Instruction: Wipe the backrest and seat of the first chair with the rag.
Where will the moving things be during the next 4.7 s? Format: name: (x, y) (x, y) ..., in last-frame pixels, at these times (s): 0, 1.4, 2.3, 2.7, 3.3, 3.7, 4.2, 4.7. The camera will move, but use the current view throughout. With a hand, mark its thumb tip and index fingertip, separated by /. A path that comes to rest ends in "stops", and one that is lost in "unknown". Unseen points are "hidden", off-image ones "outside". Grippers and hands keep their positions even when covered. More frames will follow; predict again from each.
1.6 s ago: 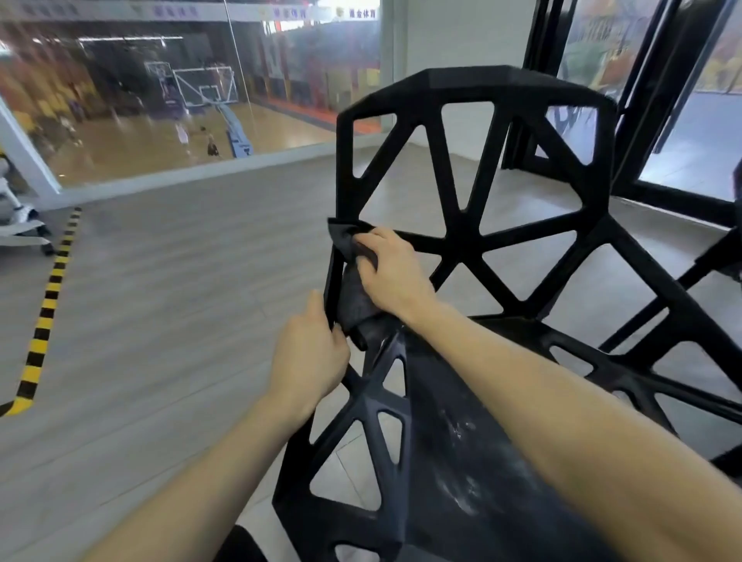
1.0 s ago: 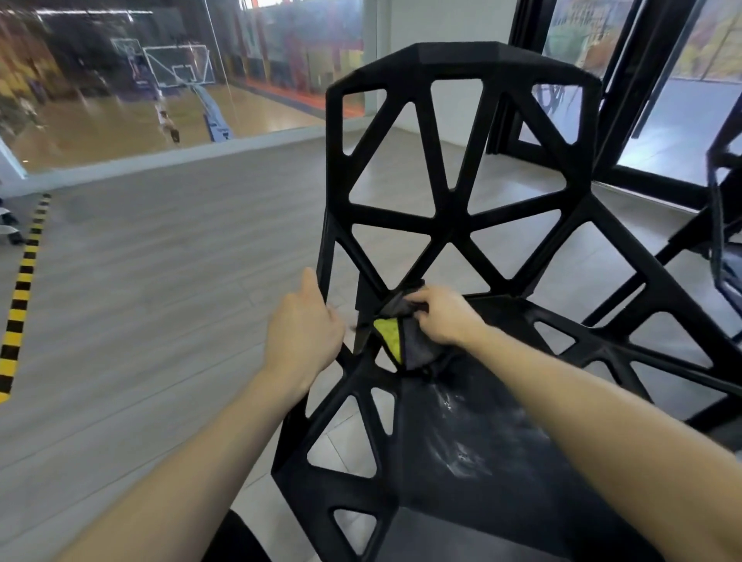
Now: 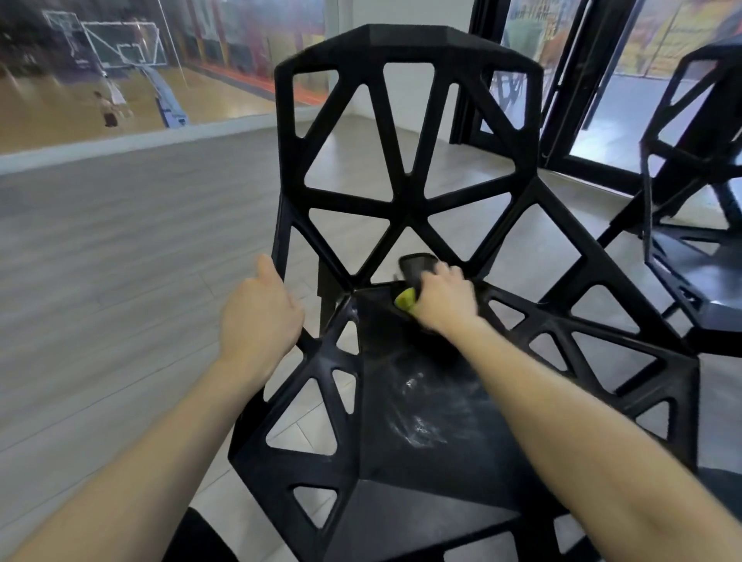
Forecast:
gray and yellow rag: (415, 282) (504, 309) (516, 306) (538, 325) (585, 348) (579, 443) (578, 372) (532, 314)
black lattice chair: (420, 327) (427, 329) (440, 328) (437, 327) (436, 330) (428, 330) (455, 337) (455, 337)
left hand: (273, 292)/(268, 286) (429, 369)/(420, 323) (467, 323)/(431, 297) (467, 320)/(433, 298) (466, 323)/(435, 298) (467, 330)/(436, 303) (560, 377)/(561, 318) (575, 276)/(564, 263)
right hand: (415, 298)/(424, 284) (517, 319)/(504, 305) (520, 332)/(503, 309) (533, 348)/(519, 333) (589, 359)/(569, 336) (595, 456)/(575, 399) (611, 356)/(586, 332) (542, 301)/(549, 259)

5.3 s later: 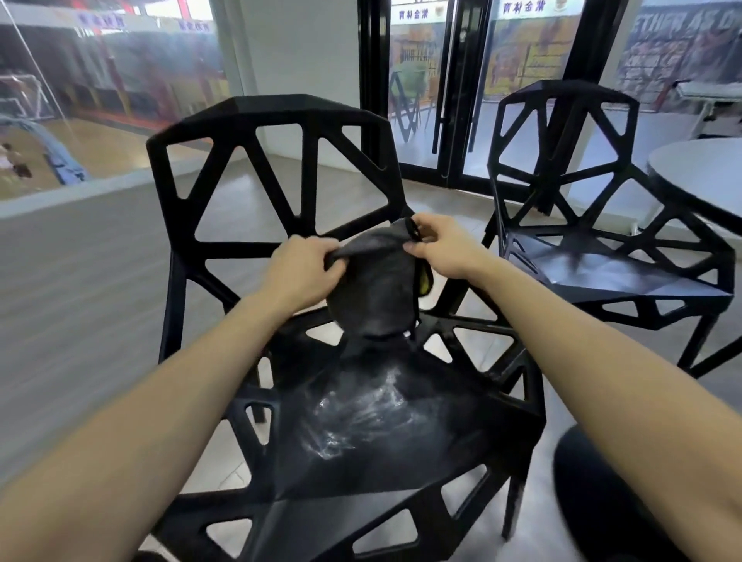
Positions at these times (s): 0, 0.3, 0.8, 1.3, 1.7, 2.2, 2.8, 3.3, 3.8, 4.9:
gray and yellow rag: (377, 282) (395, 331) (388, 328) (390, 360) (349, 440) (308, 477) (327, 498) (324, 498) (345, 409) (313, 476)
black lattice chair: (336, 353) (336, 353) (344, 354) (336, 347) (311, 361) (311, 379) (343, 373) (338, 373) (334, 360) (332, 356)
left hand: (343, 261)/(341, 266) (370, 349)/(368, 350) (256, 443)/(243, 460) (230, 398)/(210, 433) (209, 422)/(173, 463) (205, 424)/(173, 467) (245, 426)/(221, 469) (241, 440)/(215, 481) (208, 389)/(176, 351) (179, 390)/(166, 378)
right hand: (401, 248)/(400, 239) (458, 324)/(443, 337) (365, 342)/(367, 311) (360, 364)/(365, 333) (322, 449)/(325, 399) (257, 491)/(273, 425) (270, 530)/(296, 460) (258, 531)/(283, 456) (297, 430)/(312, 372) (282, 501)/(258, 444)

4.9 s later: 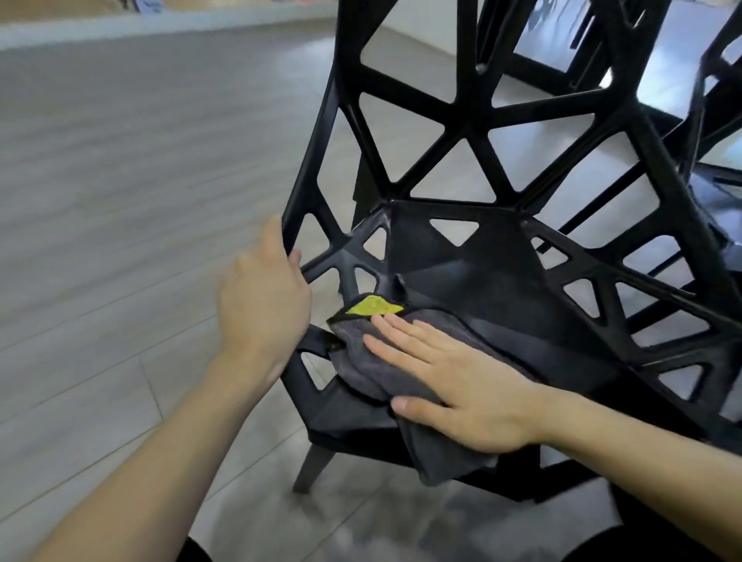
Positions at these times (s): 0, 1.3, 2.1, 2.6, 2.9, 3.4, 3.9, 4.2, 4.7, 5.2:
gray and yellow rag: (423, 377) (377, 329) (388, 229) (340, 228) (433, 238) (351, 288) (388, 338) (394, 323) (364, 300) (310, 333)
left hand: (288, 248)/(276, 231) (288, 247)/(276, 237) (278, 238)/(277, 238) (270, 240)/(272, 250) (270, 241)/(272, 250) (273, 236)/(276, 237) (270, 239)/(277, 238) (269, 238)/(278, 243) (273, 232)/(286, 243) (271, 233)/(281, 253)
right hand: (387, 391)/(367, 327) (336, 333)/(320, 283) (393, 213)/(399, 190) (361, 248)/(335, 202) (431, 252)/(415, 212) (372, 301)/(325, 284) (382, 358)/(360, 308) (383, 342)/(367, 296) (341, 316)/(355, 264) (251, 345)/(306, 285)

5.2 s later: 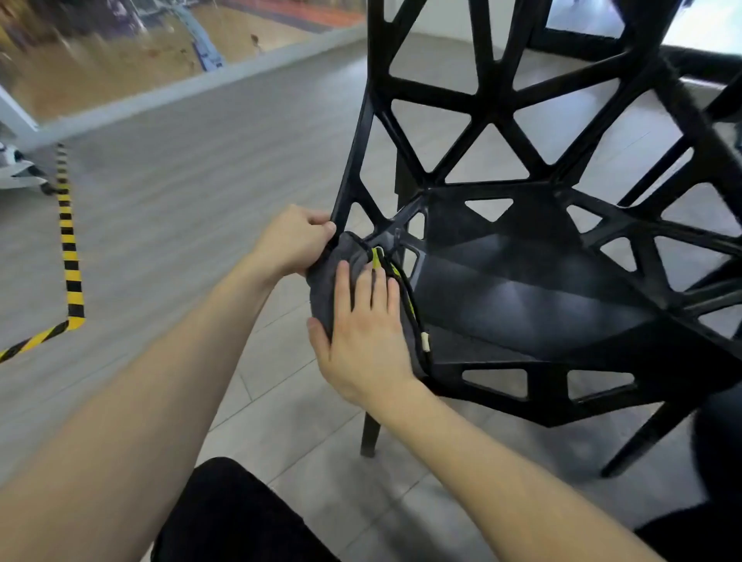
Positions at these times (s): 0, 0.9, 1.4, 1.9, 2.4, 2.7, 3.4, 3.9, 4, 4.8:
gray and yellow rag: (362, 304) (399, 284) (397, 251) (339, 196) (388, 209) (502, 275) (485, 274) (530, 250) (431, 272) (469, 296)
left hand: (325, 227)/(334, 243) (325, 243)/(337, 262) (322, 289)/(337, 277) (322, 287)/(335, 281) (319, 285)/(332, 274) (317, 286)/(335, 272) (317, 290)/(309, 255) (382, 269)/(363, 304) (381, 268)/(364, 305) (380, 266)/(365, 298)
right hand: (316, 314)/(355, 266) (430, 283)/(407, 258) (414, 225)/(380, 206) (374, 207)/(342, 189) (416, 227)/(383, 206) (489, 286)/(481, 266) (456, 290)/(461, 283) (500, 268)/(508, 250) (426, 296)/(420, 267) (475, 300)/(461, 277)

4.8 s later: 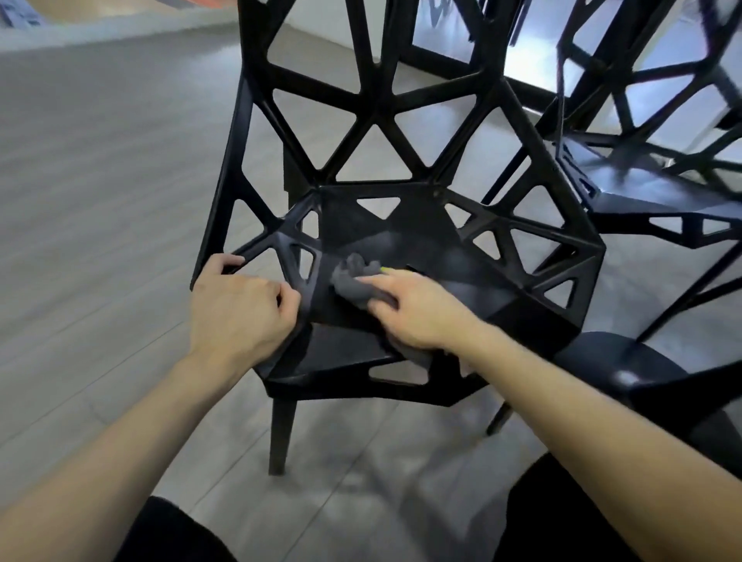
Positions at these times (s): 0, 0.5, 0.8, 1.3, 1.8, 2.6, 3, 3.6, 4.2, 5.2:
gray and yellow rag: (371, 295) (335, 310) (506, 300) (416, 333) (423, 353) (432, 372) (520, 330) (478, 324) (418, 319) (523, 348)
black lattice chair: (380, 227) (365, 233) (361, 237) (389, 258) (402, 265) (399, 274) (395, 265) (386, 267) (364, 282) (376, 280)
left hand: (276, 273)/(262, 309) (277, 273)/(264, 308) (277, 273)/(264, 305) (312, 318)/(314, 314) (367, 392)/(389, 372) (386, 401)/(394, 387) (377, 399)/(393, 384) (396, 389)/(402, 380) (376, 428)/(371, 422) (371, 425)/(368, 428)
right hand: (377, 299)/(362, 277) (301, 325)/(309, 295) (496, 295)/(491, 289) (408, 355)/(413, 318) (426, 372)/(429, 338) (409, 404)/(425, 365) (496, 332)/(507, 303) (456, 330)/(445, 296) (411, 325)/(394, 308) (527, 351)/(537, 316)

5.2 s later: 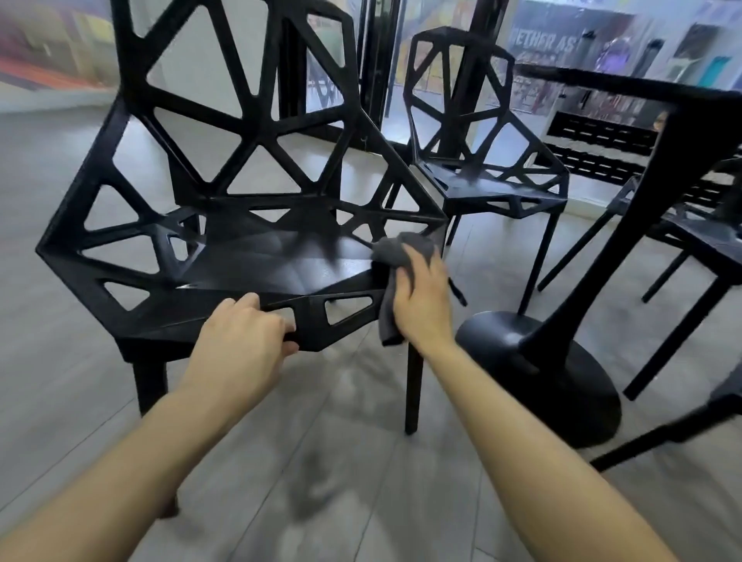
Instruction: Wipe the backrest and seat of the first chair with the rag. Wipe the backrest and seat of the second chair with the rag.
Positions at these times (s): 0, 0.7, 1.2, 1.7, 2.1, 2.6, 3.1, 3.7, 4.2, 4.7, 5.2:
gray and yellow rag: (400, 272) (397, 282) (330, 286) (414, 295) (394, 264) (472, 337) outside hidden hidden hidden hidden
black lattice chair: (272, 229) (300, 238) (295, 234) (283, 233) (285, 233) (264, 214) (310, 288) (323, 289) stops
left hand: (285, 358)/(280, 351) (307, 259)/(285, 296) (129, 212)/(156, 240) (246, 244)/(184, 218) (260, 278)/(205, 249) (291, 293)/(199, 287) (507, 396)/(409, 439) unknown
right hand: (402, 271)/(405, 247) (397, 291)/(396, 266) (324, 312)/(325, 283) (408, 280)/(400, 265) (383, 246)/(379, 240) (462, 326)/(441, 308) outside unknown

